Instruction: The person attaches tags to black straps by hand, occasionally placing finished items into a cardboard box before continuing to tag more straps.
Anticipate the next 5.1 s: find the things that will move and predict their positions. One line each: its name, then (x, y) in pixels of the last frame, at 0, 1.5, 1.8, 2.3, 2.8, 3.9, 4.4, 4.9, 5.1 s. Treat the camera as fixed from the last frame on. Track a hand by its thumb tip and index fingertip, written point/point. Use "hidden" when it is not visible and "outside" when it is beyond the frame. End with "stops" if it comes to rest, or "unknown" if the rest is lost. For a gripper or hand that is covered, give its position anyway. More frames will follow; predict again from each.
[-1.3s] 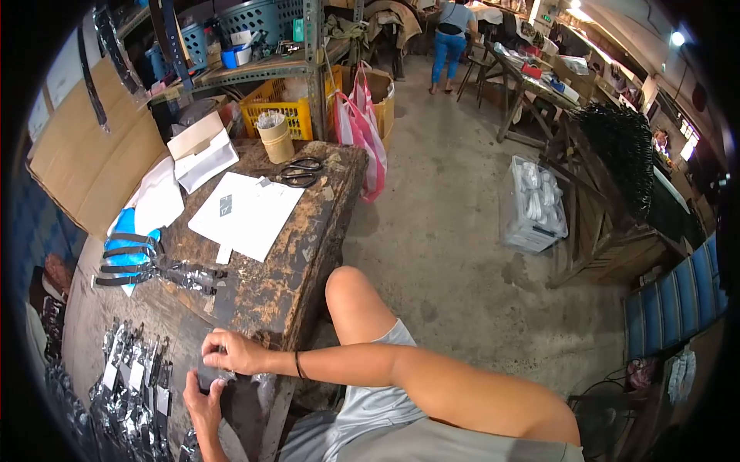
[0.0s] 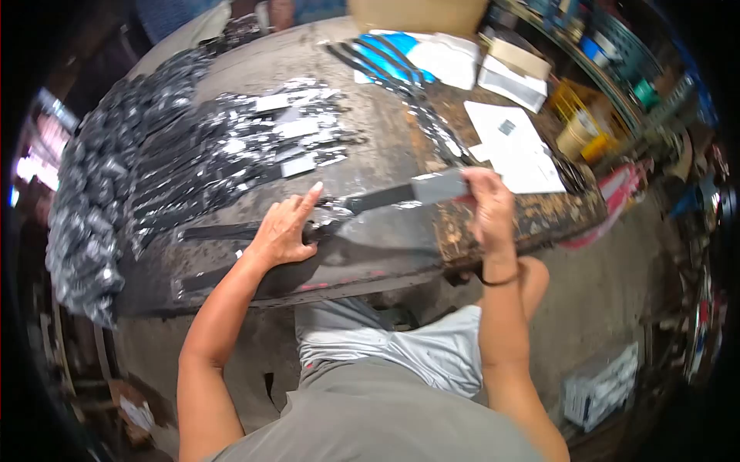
black Y-shaped strap in clear plastic sleeve: (333, 213) (245, 181) stops
black Y-shaped strap in clear plastic sleeve: (416, 97) (416, 97) (416, 97) (411, 63) outside hidden hidden hidden hidden
left hand: (310, 243)/(317, 183) (218, 221)/(204, 201) (219, 222)/(208, 202) (227, 225)/(210, 202) (345, 140)/(292, 75) (513, 231)/(490, 132) (302, 237)/(287, 192) (308, 353)/(516, 217) (487, 316)/(502, 133)
right hand: (478, 173)/(466, 174) (441, 117)/(447, 116) (422, 115)/(437, 108) (429, 53)/(439, 40) unknown

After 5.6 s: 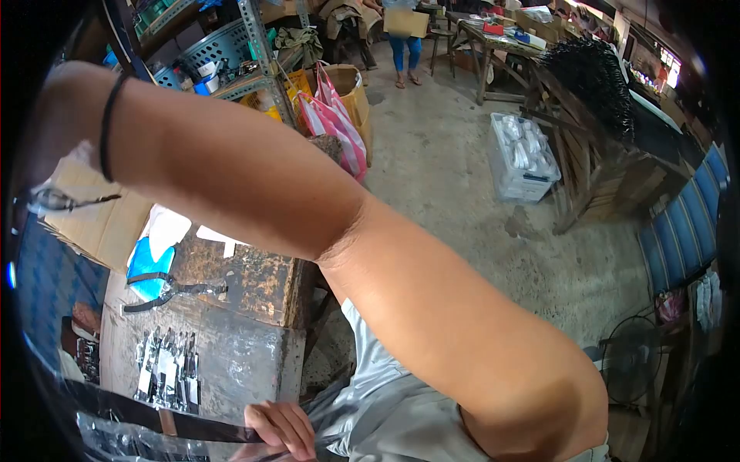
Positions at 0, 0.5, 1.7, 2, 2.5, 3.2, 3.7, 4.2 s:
black Y-shaped strap in clear plastic sleeve: (64, 387) (186, 327) (232, 408) (232, 408) (232, 408) (229, 376) (233, 370) (231, 382)
left hand: outside/(274, 440) outside (219, 408)/(200, 401) (243, 369)/(231, 356) (229, 388)/(234, 390) (230, 352)/(206, 338) (241, 364)/(225, 364) (237, 381)/(222, 383)

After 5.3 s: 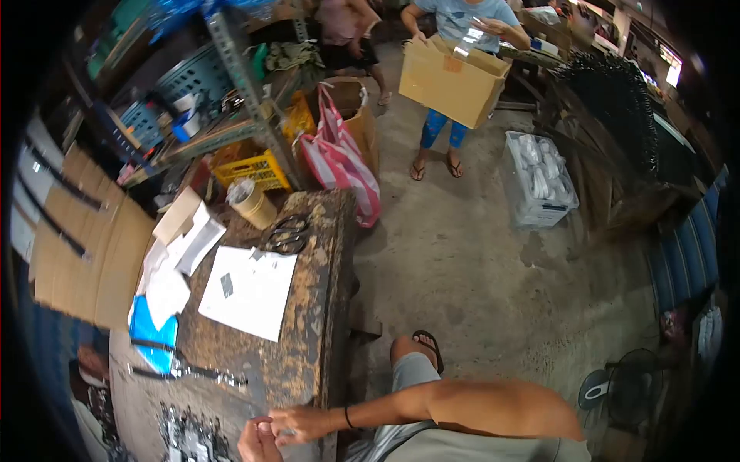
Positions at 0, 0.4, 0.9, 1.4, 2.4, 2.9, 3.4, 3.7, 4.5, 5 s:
bunch of clear plastic bags: hidden hidden hidden hidden (459, 72) (459, 72) (454, 88) (449, 96) (452, 79) (455, 67)
left hand: (264, 425)/(270, 425) (345, 287)/(340, 294) (453, 230)/(446, 236) (447, 139)/(445, 143) (478, 102)/(463, 93) (485, 99)/(474, 95) (489, 105)/(479, 102) stops
right hand: (282, 444)/(281, 433) (424, 294)/(424, 296) (520, 386)/(523, 393) (527, 245)/(527, 249) (525, 90)/(524, 90) (463, 96)/(457, 95) (457, 103)/(458, 106) (449, 109)/(439, 104) (461, 110)/(459, 113) (467, 96)/(450, 97)

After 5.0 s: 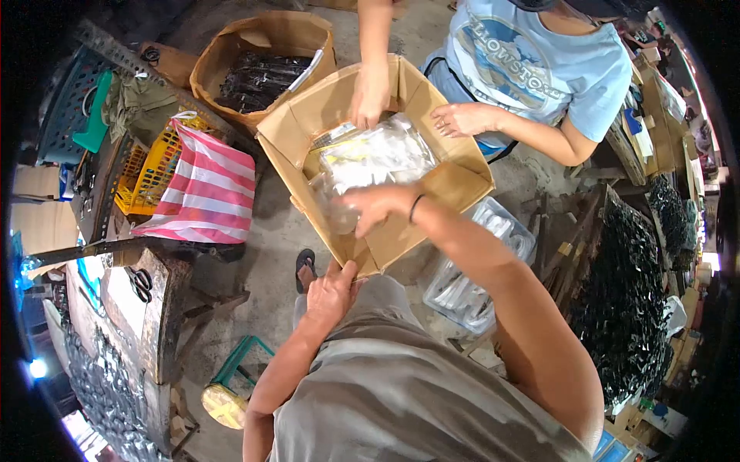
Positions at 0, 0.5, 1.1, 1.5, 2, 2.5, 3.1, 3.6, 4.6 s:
left hand: (362, 281)/(350, 272) (361, 280)/(351, 270) (358, 277)/(350, 268) (363, 278)/(348, 269) (348, 276)/(332, 264) (271, 329)/(264, 327) (187, 406)/(182, 405) (144, 410)/(142, 411) (128, 381)/(129, 382)
right hand: (359, 221)/(336, 200) (372, 143)/(363, 129) (386, 213)/(375, 204) (371, 185)/(370, 183) (332, 267)/(323, 252) (269, 336)/(259, 324) (181, 413)/(180, 411) (128, 402)/(131, 400) (142, 362)/(146, 362)

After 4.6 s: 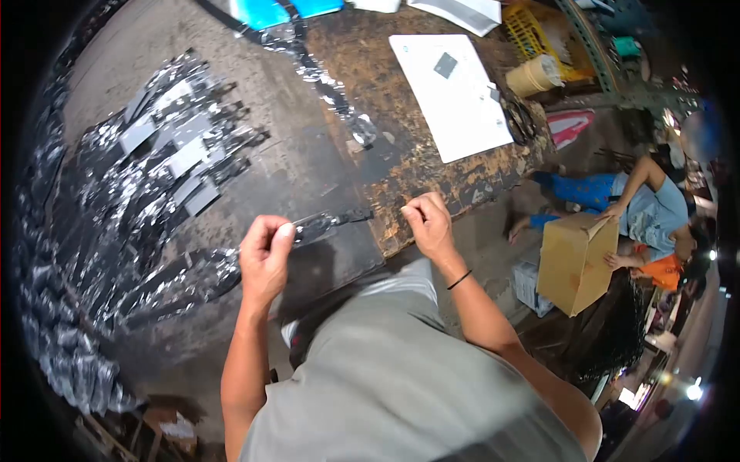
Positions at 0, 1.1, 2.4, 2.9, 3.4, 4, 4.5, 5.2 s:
black Y-shaped strap in clear plastic sleeve: (225, 263) (225, 263) (237, 259) (240, 262) (242, 261) (241, 259) (248, 256) (253, 254)
left hand: (286, 227)/(287, 231) (291, 310)/(287, 305) (316, 247)/(304, 240) (332, 248)/(320, 250) (337, 243)/(323, 247) (344, 232)/(330, 218) (348, 239)/(326, 216) (346, 240)/(343, 229)
right hand: (408, 205)/(413, 208) (393, 230)/(393, 216) (375, 196)/(378, 198) (374, 197)/(379, 201) (374, 196)/(378, 199) (366, 213)/(354, 197) (365, 232)/(366, 226) (359, 230)/(356, 225)

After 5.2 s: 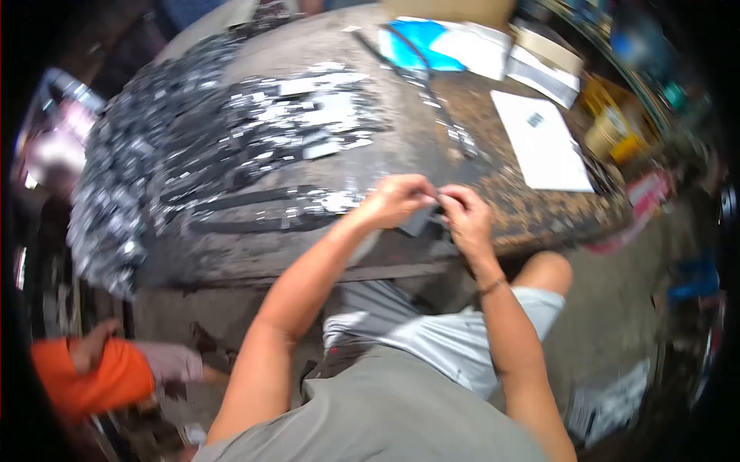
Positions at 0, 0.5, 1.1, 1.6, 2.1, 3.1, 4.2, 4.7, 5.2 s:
black Y-shaped strap in clear plastic sleeve: (341, 204) (327, 205) (328, 206) (332, 204) (337, 204) (306, 206) (335, 207) stops
small grey card tag: (416, 219) (413, 217) (415, 218) (414, 220) (417, 222) (442, 192) (442, 200) (431, 204) (420, 198)
left hand: (430, 201)/(430, 195) (429, 202)/(427, 195) (431, 205)/(429, 197) (433, 206)/(431, 199) (435, 209)/(428, 203) (424, 196)/(419, 178) (407, 211)/(401, 203) (408, 212)/(405, 204) (412, 210)/(407, 204)
right hand: (444, 197)/(442, 195) (439, 204)/(438, 205) (442, 204)/(439, 205) (444, 208)/(442, 208) (444, 210)/(442, 208) (451, 199)/(455, 183) (456, 203)/(455, 194) (443, 203)/(440, 196) (436, 198)/(434, 197)

